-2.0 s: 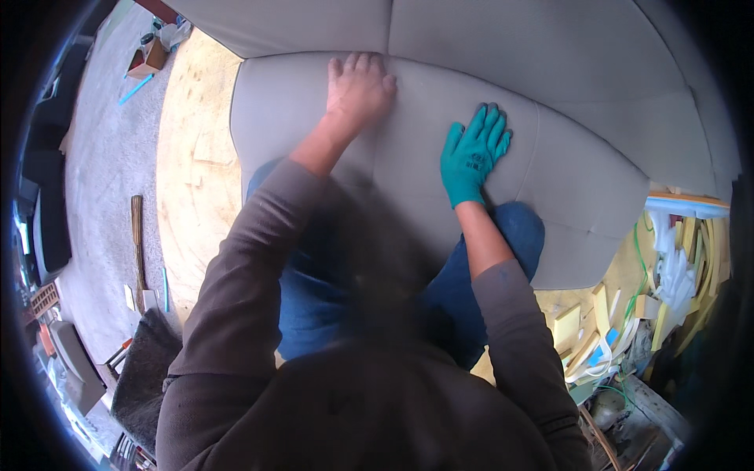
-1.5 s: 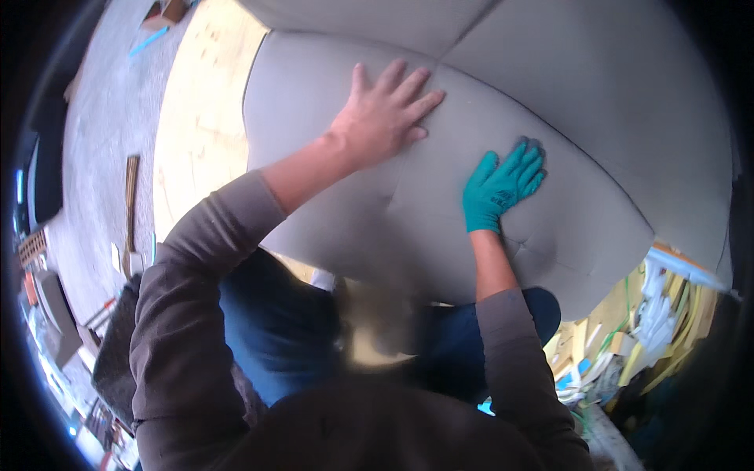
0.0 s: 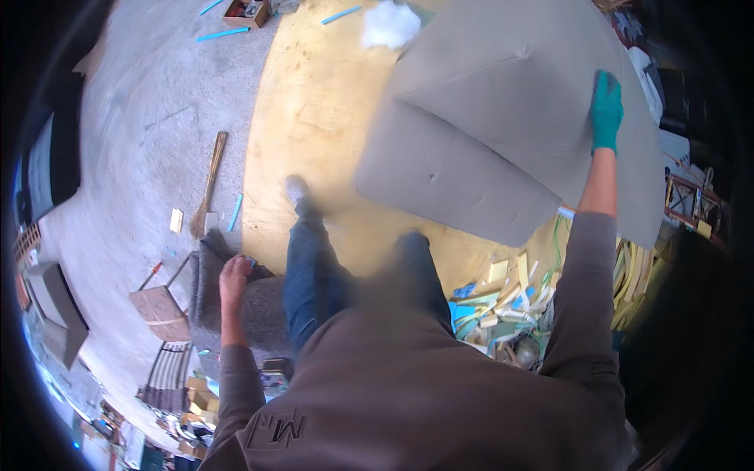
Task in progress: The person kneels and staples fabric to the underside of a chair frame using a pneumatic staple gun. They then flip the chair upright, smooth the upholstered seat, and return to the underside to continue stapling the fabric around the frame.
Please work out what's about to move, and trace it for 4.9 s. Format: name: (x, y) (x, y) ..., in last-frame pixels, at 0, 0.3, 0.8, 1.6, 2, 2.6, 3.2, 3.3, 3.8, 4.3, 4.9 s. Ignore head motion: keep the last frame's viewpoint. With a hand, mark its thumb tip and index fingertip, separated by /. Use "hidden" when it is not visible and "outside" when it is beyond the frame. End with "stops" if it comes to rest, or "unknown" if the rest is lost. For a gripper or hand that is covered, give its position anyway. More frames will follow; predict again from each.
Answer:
left hand: (239, 261)/(244, 258) (201, 251)/(203, 254) (188, 95)/(190, 104) outside outside outside (536, 40)/(534, 39) (532, 39)/(530, 38) (472, 63)/(470, 67) (452, 83)/(448, 86) (450, 93)/(450, 98)
right hand: (605, 78)/(612, 73) (599, 93)/(609, 87) (594, 112)/(604, 106) (602, 114)/(594, 129) (598, 105)/(605, 128) (584, 96)/(590, 123) (560, 51)/(572, 67) (560, 21)/(568, 30) (417, 9)/(420, 11) (389, 32)/(391, 31) (402, 34)/(399, 33)

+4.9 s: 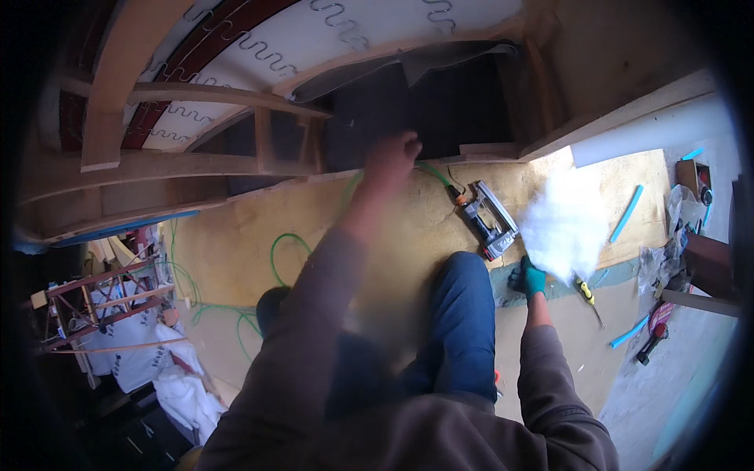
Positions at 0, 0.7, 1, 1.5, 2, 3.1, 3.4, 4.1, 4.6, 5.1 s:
yellow and black screwdriver: (584, 291) (584, 291) (584, 291) (584, 291) (585, 293) (555, 186) (479, 69) (498, 50) stops
left hand: (416, 147)/(411, 144) (414, 80)/(409, 71) (413, 70)/(413, 65) (405, 74)/(408, 68) (390, 59)/(397, 52) (422, 74)/(429, 72) (423, 79)/(428, 73) (424, 69)/(428, 64) (422, 73)/(422, 64) (395, 69)/(398, 56)
right hand: (512, 263)/(514, 264) (523, 264)/(521, 271) (525, 267)/(523, 270) (524, 261)/(520, 267) (584, 296)/(594, 298) (590, 221)/(595, 197) (534, 77)/(525, 57) (544, 47)/(539, 34) (542, 43)/(538, 31) (536, 39)/(535, 31)

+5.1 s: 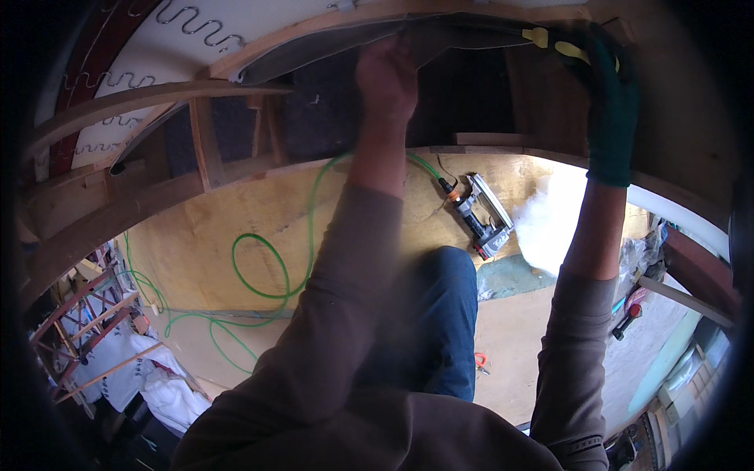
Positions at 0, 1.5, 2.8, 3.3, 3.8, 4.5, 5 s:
yellow and black screwdriver: (556, 45) (559, 42) (568, 42) (569, 44) (566, 45) (563, 47) (571, 51)
grey upholstery fabric flap: (401, 31) (397, 29) (386, 31) (382, 31) (392, 30) (395, 33) (396, 35)
left hand: (387, 36)/(391, 19) (406, 42)/(407, 30) (404, 46)/(409, 31) (385, 42)/(395, 29) (413, 45)/(409, 32) (349, 21)/outside (375, 13)/outside
right hand: (600, 45)/(593, 31) (599, 43)/(585, 31) (606, 51)/(598, 36) (613, 53)/(597, 35) (617, 55)/(599, 36) (609, 51)/(594, 36) (608, 44)/(592, 32)

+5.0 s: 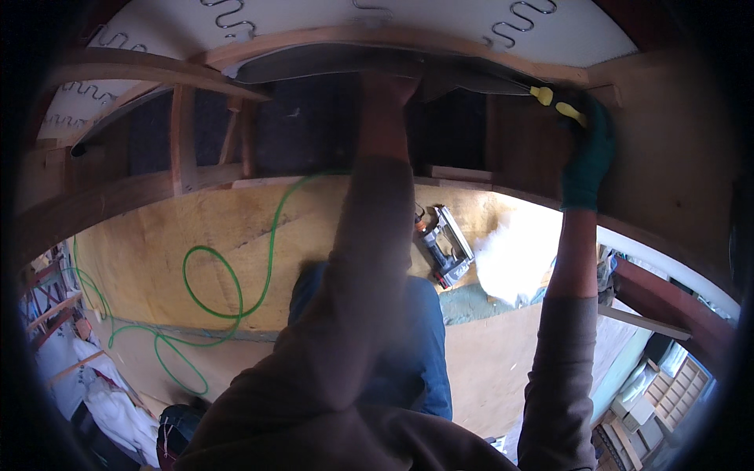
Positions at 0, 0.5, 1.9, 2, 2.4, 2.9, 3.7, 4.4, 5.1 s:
left hand: (383, 36)/(394, 18) (404, 43)/(397, 22) (348, 42)/(377, 17) (342, 41)/(371, 15) (339, 39)/(376, 11) (339, 42)/(376, 14) (357, 40)/(388, 16) (404, 51)/(393, 27) (416, 66)/(407, 44)
right hand: (592, 101)/(580, 88) (593, 114)/(583, 97) (586, 106)/(583, 92) (593, 111)/(587, 94) (592, 111)/(584, 96) (599, 119)/(591, 98) (586, 106)/(582, 90) (593, 104)/(586, 90) (588, 110)/(586, 94)

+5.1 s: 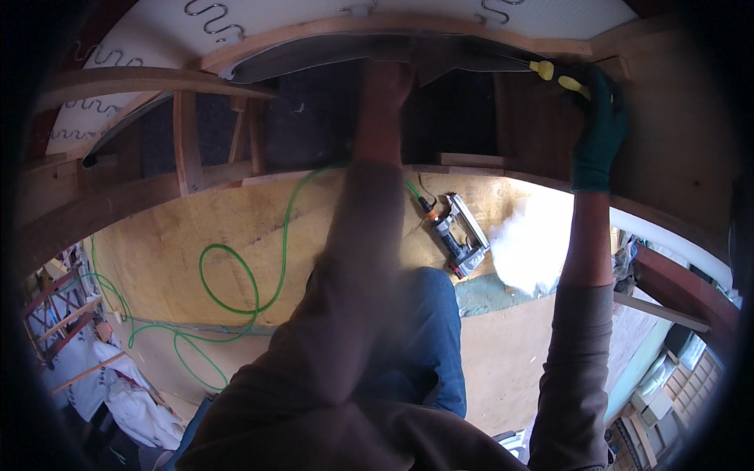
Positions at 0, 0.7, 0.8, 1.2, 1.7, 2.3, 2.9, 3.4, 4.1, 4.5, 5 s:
grey upholstery fabric flap: (395, 48) (395, 47) (397, 47) (395, 48) (396, 48) (391, 48) (396, 46) (396, 45) (396, 46) (395, 47) (411, 47)
left hand: (416, 53)/(405, 31) (418, 47)/(401, 24) (408, 46)/(398, 25) (382, 33)/(390, 19) (382, 35)/(392, 19) (411, 58)/(403, 34) (380, 37)/(392, 17) (385, 39)/(395, 24) (387, 36)/(399, 22) (400, 56)/(402, 43) (434, 65)/(433, 75)

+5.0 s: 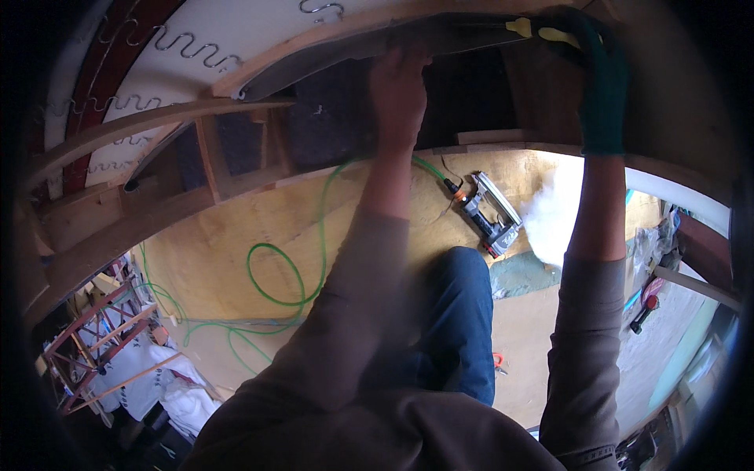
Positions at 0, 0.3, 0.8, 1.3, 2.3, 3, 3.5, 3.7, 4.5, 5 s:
yellow and black screwdriver: (540, 31) (535, 19) hidden hidden hidden (512, 15) (497, 85) (530, 65) (507, 41) (516, 51)
grey upholstery fabric flap: (398, 37) (394, 40) (397, 37) (398, 33) (392, 40) (401, 37) (392, 43) (388, 43) (383, 37) (380, 38)
left hand: (421, 50)/(425, 59) (418, 56)/(423, 61) (418, 52)/(419, 61) (416, 47)/(419, 59) (424, 56)/(428, 65) (421, 56)/(425, 62) (435, 82)/(434, 76) (382, 63)/(383, 60) (380, 52)/(379, 52) (371, 45)/(374, 54)

